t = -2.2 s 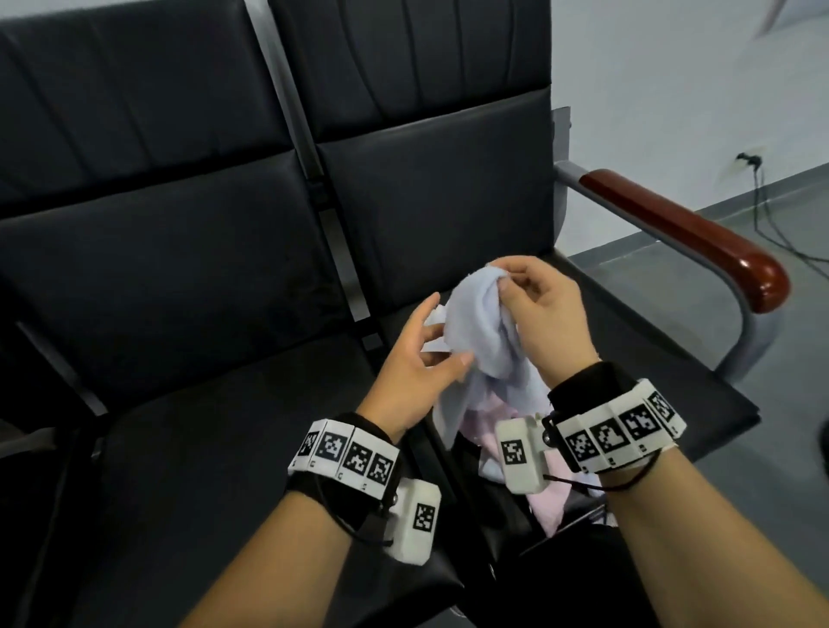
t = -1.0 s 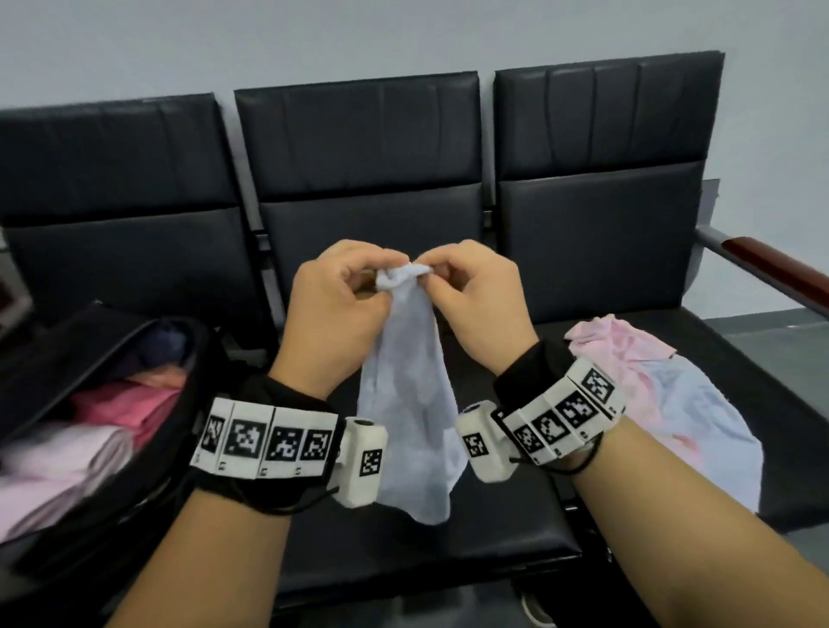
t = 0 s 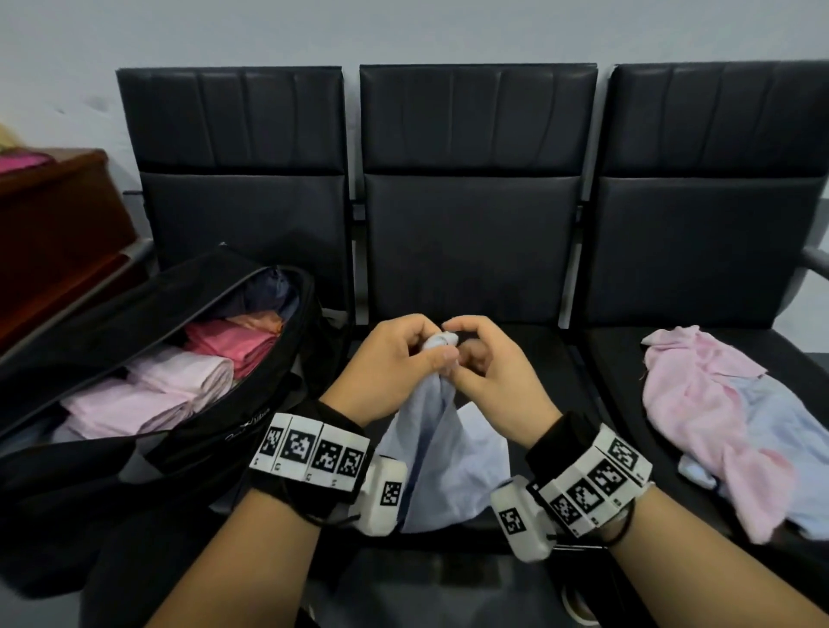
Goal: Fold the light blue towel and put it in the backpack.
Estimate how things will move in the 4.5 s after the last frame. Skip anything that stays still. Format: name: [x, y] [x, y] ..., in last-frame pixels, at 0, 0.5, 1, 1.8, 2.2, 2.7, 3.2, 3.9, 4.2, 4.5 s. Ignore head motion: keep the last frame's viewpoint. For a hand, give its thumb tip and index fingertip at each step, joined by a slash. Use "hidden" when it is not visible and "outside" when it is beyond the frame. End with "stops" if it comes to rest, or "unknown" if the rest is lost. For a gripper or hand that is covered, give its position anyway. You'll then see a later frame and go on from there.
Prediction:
light blue towel: [443, 447] [450, 429] [475, 384] [430, 407] [446, 425] [428, 407] [418, 385] [470, 426] [463, 428] [458, 435]
left hand: [454, 349]/[447, 353] [441, 369]/[445, 365] [418, 421]/[404, 423] [338, 325]/[356, 310] [456, 361]/[460, 349] [375, 302]/[379, 317] [301, 296]/[308, 307] [414, 355]/[434, 343] [436, 365]/[433, 340] [454, 365]/[461, 355]
right hand: [441, 364]/[441, 332] [486, 319]/[481, 327] [541, 270]/[530, 273] [498, 327]/[487, 326] [460, 347]/[443, 345] [482, 392]/[473, 389] [551, 378]/[543, 383] [522, 378]/[501, 370] [466, 378]/[465, 379] [448, 368]/[449, 369]

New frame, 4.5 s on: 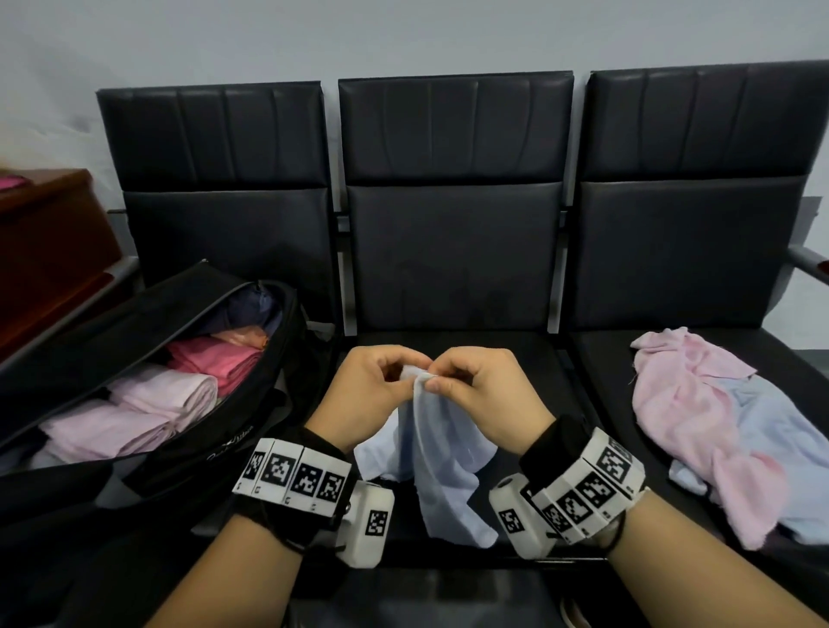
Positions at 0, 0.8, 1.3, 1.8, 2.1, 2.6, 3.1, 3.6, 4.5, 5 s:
light blue towel: [434, 451] [431, 455] [396, 408] [396, 388] [406, 383] [414, 392] [428, 315] [440, 453] stops
left hand: [430, 379]/[436, 368] [412, 378]/[428, 366] [323, 314]/[341, 295] [268, 310]/[282, 292] [257, 313]/[274, 297] [265, 305]/[280, 296] [268, 265]/[282, 253] [314, 423]/[324, 427] [342, 398]/[348, 391] [340, 459]/[348, 444]
right hand: [423, 382]/[424, 384] [429, 405]/[436, 408] [493, 461]/[509, 445] [542, 344]/[535, 342] [544, 336]/[543, 337] [561, 303]/[556, 288] [592, 249]/[591, 243] [568, 410]/[563, 414] [536, 399]/[534, 401] [527, 452]/[537, 456]

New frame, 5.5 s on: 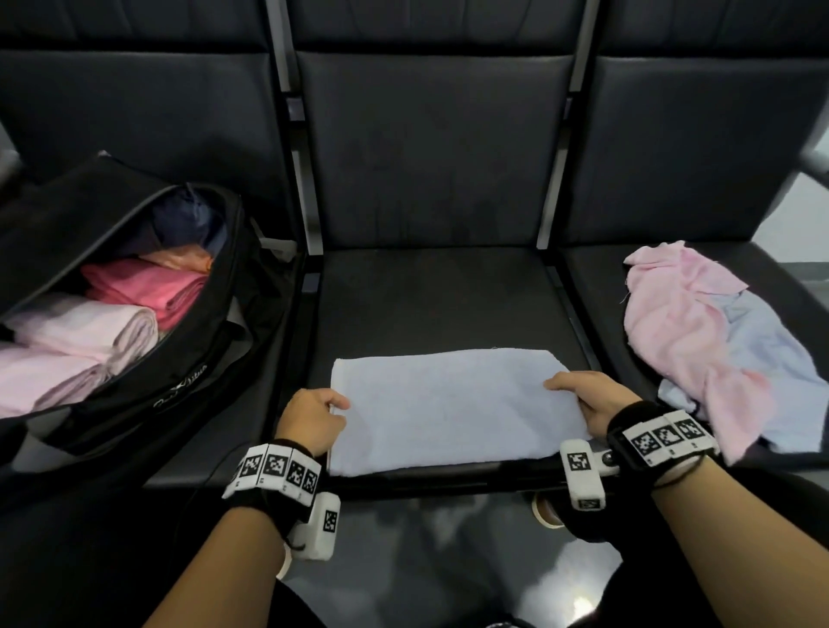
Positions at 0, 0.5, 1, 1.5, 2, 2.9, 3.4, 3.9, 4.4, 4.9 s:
light blue towel: [451, 409] [394, 405] [400, 405] [387, 407] [390, 398] [406, 401] [420, 415] [422, 421] [411, 413] [365, 370]
left hand: [336, 421]/[349, 408] [362, 385]/[374, 393] [372, 421]/[371, 380] [335, 431]/[341, 389] [407, 462]/[389, 440] [361, 428]/[360, 425] [370, 403]/[357, 413] [371, 410]/[375, 403] [394, 427]/[409, 361] [379, 365]/[374, 338]
right hand: [543, 389]/[542, 389] [415, 379]/[400, 358] [436, 409]/[418, 395] [423, 448]/[403, 438] [433, 444]/[411, 440] [458, 401]/[452, 394] [461, 396]/[465, 378] [456, 405]/[467, 401] [432, 399]/[439, 377] [397, 366]/[405, 315]

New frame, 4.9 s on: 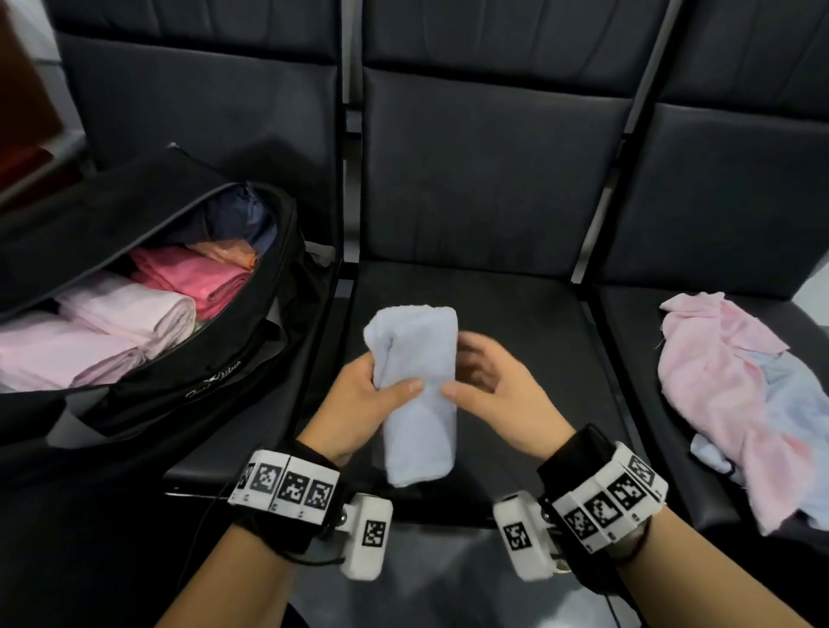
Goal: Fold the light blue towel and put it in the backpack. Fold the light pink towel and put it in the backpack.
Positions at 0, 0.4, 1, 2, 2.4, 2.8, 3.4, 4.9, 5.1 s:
light blue towel: [417, 391] [386, 385] [159, 317] [22, 393] outside outside outside stops
light pink towel: [723, 399] [723, 399] hidden hidden hidden hidden hidden [784, 360] [716, 361]
black backpack: [143, 313] [143, 313] [143, 313] [105, 318] [33, 318] [31, 314] [19, 320] [132, 336] [132, 336]
left hand: [420, 384]/[417, 356] [385, 368]/[380, 354] [7, 345]/[4, 326] outside outside outside outside [684, 385]/[685, 359] [721, 404]/[726, 342]
right hand: [441, 389]/[451, 338] [382, 384]/[386, 360] [143, 310]/[155, 293] [15, 402]/[37, 382] outside outside [89, 362]/[76, 353] [757, 331]/[782, 336] [708, 316]/[731, 322]

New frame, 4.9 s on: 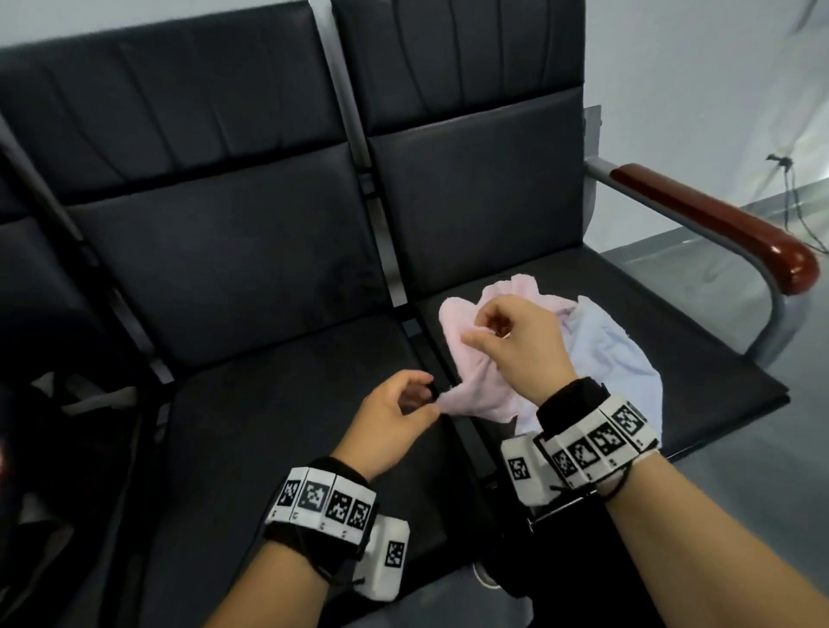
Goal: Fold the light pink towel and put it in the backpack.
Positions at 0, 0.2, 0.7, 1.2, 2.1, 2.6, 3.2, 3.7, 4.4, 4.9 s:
light pink towel: [486, 356] [396, 402] [242, 524] [269, 547] [276, 541] [247, 580] [251, 562] [198, 575] [196, 590] [163, 577]
left hand: [437, 407]/[434, 379] [426, 436]/[415, 372] [168, 526]/[187, 519] [155, 556]/[194, 540] [150, 548]/[174, 538] [199, 574]/[190, 535] [99, 560]/[112, 561] [160, 582]/[140, 535] [113, 557]/[138, 550] outside
right hand: [465, 335]/[479, 334] [375, 362]/[390, 362] [265, 487]/[241, 477] [172, 605]/[146, 596] [187, 586]/[181, 556] [194, 511]/[169, 533] [261, 542]/[258, 554] [175, 507]/[161, 527] [152, 556]/[152, 567] [351, 473]/[344, 478]

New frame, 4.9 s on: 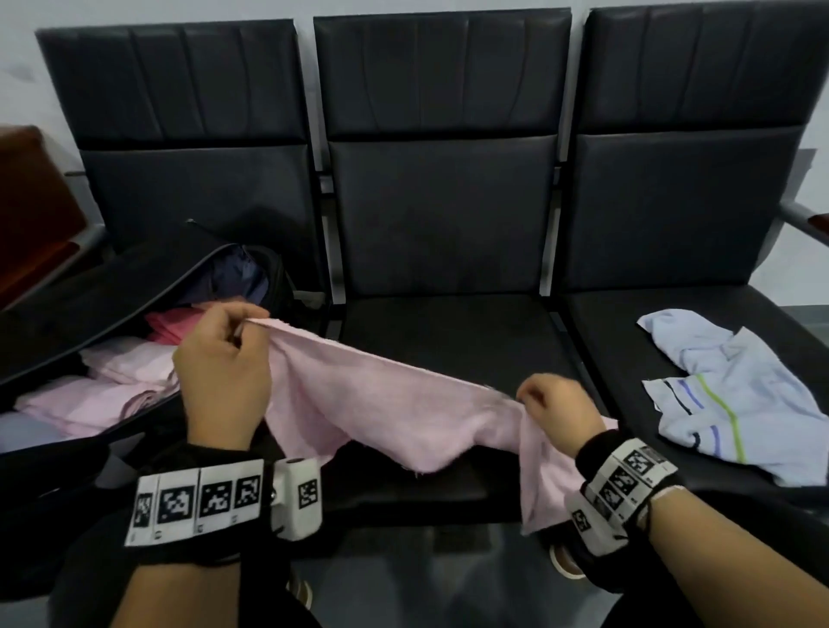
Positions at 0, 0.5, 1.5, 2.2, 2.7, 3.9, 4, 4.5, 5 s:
light pink towel: [408, 408] [406, 427] [455, 447] [414, 407] [405, 416] [466, 378] [469, 395] [447, 431] [441, 438]
left hand: [246, 326]/[262, 313] [268, 324]/[288, 315] [451, 376]/[450, 361] [356, 301]/[371, 305] [381, 291]/[388, 312] [391, 256]/[394, 256] [399, 300]/[406, 292] [438, 356]/[454, 349] [440, 370]/[460, 367]
right hand: [529, 397]/[520, 399] [450, 447]/[442, 426] [437, 360]/[432, 362] [491, 422]/[485, 426] [408, 419]/[421, 397] [535, 321]/[529, 301] [531, 331]/[517, 322] [460, 359]/[463, 377] [443, 376]/[456, 393]

